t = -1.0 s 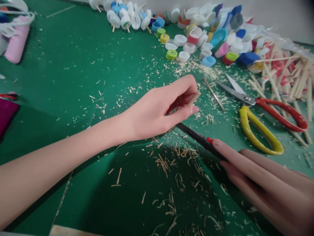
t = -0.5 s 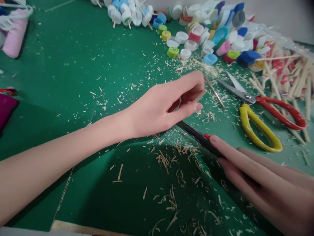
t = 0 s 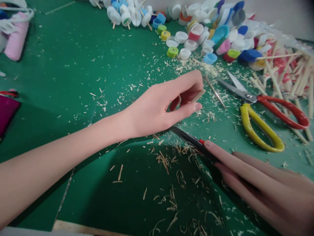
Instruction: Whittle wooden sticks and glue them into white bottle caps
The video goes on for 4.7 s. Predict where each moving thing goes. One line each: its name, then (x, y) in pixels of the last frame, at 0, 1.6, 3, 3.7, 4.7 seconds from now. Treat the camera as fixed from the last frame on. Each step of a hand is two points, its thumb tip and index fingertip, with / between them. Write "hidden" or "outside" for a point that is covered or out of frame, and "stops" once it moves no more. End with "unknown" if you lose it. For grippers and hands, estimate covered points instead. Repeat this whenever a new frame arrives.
short wooden stick: (197, 98) (193, 101) (193, 100) (190, 102) (189, 102)
red and black utility knife: (209, 151) hidden (215, 143) hidden (221, 141)
left hand: (198, 106)/(189, 108) (203, 106)/(189, 111) (201, 106)/(189, 111) (209, 105)/(189, 111) (207, 106)/(187, 110)

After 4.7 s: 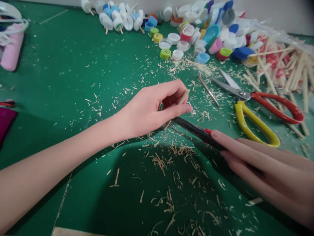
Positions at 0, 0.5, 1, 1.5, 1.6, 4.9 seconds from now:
red and black utility knife: (214, 140) (204, 147) (204, 148) (204, 148) (205, 148) hidden
right hand: (234, 158)/(219, 133) (227, 166)/(207, 141) (230, 166)/(209, 143) (226, 164)/(209, 141) (228, 163)/(211, 141) unknown

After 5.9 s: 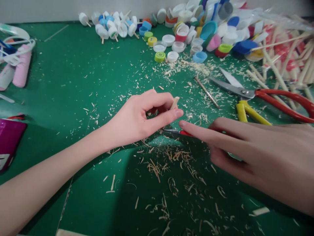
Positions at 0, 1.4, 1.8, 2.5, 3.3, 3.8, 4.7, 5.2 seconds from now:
short wooden stick: (172, 108) (171, 108) (172, 110) (170, 115) stops
red and black utility knife: (202, 135) (200, 133) (199, 135) (190, 138) (188, 139) (187, 139) (189, 139) (195, 133)
left hand: (182, 112)/(163, 122) (181, 110)/(164, 122) (182, 107)/(166, 122) (182, 107)/(169, 119) (179, 107)/(171, 119) (178, 107)/(171, 118) (175, 105)/(170, 118) (175, 104)/(167, 118)
right hand: (212, 145)/(184, 122) (234, 140)/(182, 126) (224, 145)/(181, 126) (209, 146)/(175, 132) (211, 147)/(175, 132) (214, 148)/(174, 133) (214, 146)/(174, 132) (232, 144)/(184, 126)

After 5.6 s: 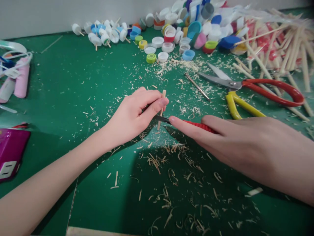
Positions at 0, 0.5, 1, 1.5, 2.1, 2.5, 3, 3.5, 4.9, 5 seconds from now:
short wooden stick: (162, 110) (164, 111) (162, 110) (163, 111) (164, 104) (165, 104) (164, 104) (162, 113) (161, 109) (161, 109)
red and black utility knife: (189, 125) (187, 131) (193, 120) (193, 123) (193, 125) (193, 125) (193, 124) (193, 126) (189, 122) (190, 122)
left hand: (168, 100)/(159, 115) (168, 102)/(161, 116) (168, 99)/(163, 115) (167, 101)/(162, 116) (170, 108)/(159, 119) (171, 108)/(160, 119) (170, 108)/(160, 119) (170, 103)/(161, 118) (167, 100)/(160, 110) (167, 99)/(159, 110)
right hand: (227, 131)/(177, 119) (208, 137)/(172, 126) (215, 127)/(179, 114) (221, 132)/(179, 119) (219, 134)/(179, 119) (220, 136)/(180, 119) (217, 137)/(178, 119) (228, 133)/(180, 121) (216, 130)/(178, 116) (216, 128)/(179, 114)

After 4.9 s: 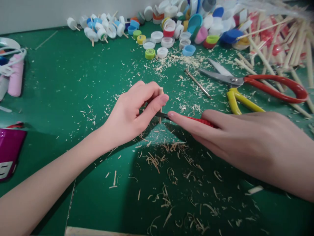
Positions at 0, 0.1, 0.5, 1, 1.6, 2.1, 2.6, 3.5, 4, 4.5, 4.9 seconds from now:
red and black utility knife: (189, 120) (190, 120) (190, 120) (190, 119) (190, 120) (189, 125) (187, 124) (188, 127) (189, 132) (188, 136) (187, 135)
right hand: (217, 128)/(177, 114) (217, 126)/(178, 113) (223, 127)/(177, 114) (224, 125)/(176, 114) (225, 130)/(176, 116) (216, 130)/(177, 118) (216, 126)/(173, 117) (225, 133)/(174, 119) (228, 139)/(172, 124) (230, 145)/(173, 128) (210, 145)/(171, 127)

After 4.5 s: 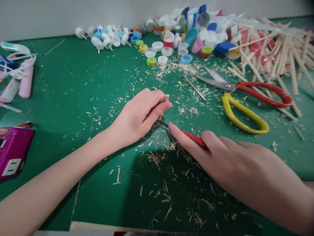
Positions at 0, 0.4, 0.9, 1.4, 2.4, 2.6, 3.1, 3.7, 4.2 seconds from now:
red and black utility knife: (186, 135) (185, 135) (183, 132) (187, 132) (185, 131) (188, 126) (189, 125) (185, 127) (186, 128)
left hand: (170, 104)/(161, 114) (168, 104)/(162, 114) (170, 106)/(162, 115) (165, 101)/(155, 114) (163, 98)/(156, 111) (163, 99)/(158, 111) (164, 100)/(161, 111) (164, 99)/(162, 111) (162, 97)/(160, 108)
right hand: (223, 143)/(173, 128) (206, 143)/(170, 127) (206, 140)/(168, 127) (221, 141)/(174, 126) (209, 138)/(172, 125) (215, 133)/(175, 120) (220, 134)/(176, 120) (211, 135)/(171, 124) (218, 130)/(175, 122)

